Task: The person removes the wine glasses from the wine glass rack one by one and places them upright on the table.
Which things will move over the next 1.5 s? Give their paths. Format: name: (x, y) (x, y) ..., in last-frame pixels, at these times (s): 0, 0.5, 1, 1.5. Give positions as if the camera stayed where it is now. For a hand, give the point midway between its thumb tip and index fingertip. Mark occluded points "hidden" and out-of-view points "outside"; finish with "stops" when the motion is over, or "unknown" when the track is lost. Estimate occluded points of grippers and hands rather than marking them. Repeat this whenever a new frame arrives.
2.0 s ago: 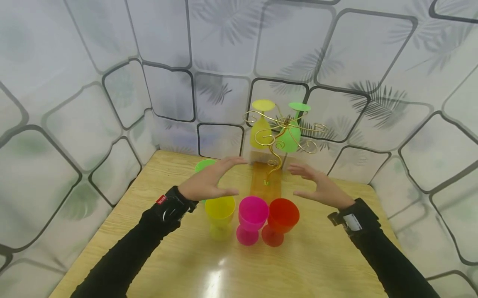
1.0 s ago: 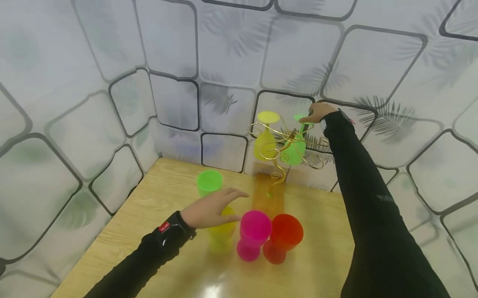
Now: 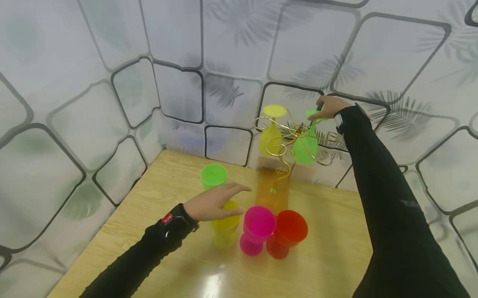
green plastic wine glass: (308, 142) (295, 135) (298, 134) (307, 137)
right hand: (311, 112) (300, 104) (303, 104) (313, 105)

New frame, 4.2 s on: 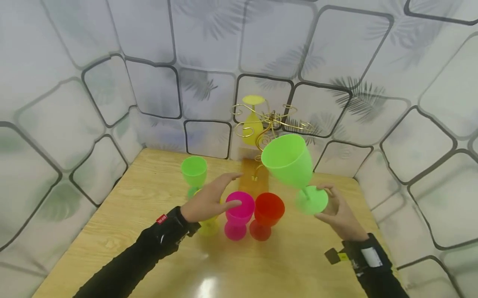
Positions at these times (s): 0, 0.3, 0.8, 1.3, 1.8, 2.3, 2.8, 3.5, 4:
green plastic wine glass: (294, 171) (272, 179) (256, 191) (259, 196) (328, 173) (302, 195) (294, 199) (291, 197) (291, 197)
left hand: (242, 188) (248, 174) (254, 184) (259, 193) (223, 174) (195, 167) (188, 167) (189, 175) (190, 178)
right hand: (315, 201) (280, 214) (271, 202) (267, 186) (337, 165) (306, 189) (298, 194) (308, 182) (272, 92)

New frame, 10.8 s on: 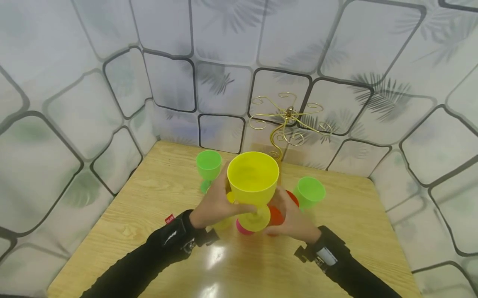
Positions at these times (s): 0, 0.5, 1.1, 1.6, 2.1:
yellow plastic wine glass: (253, 188) (273, 197) (375, 150) (321, 165) (311, 171)
left hand: (253, 181) (268, 193) (198, 158) (194, 166) (193, 169)
right hand: (262, 203) (276, 185) (380, 141) (325, 160) (315, 167)

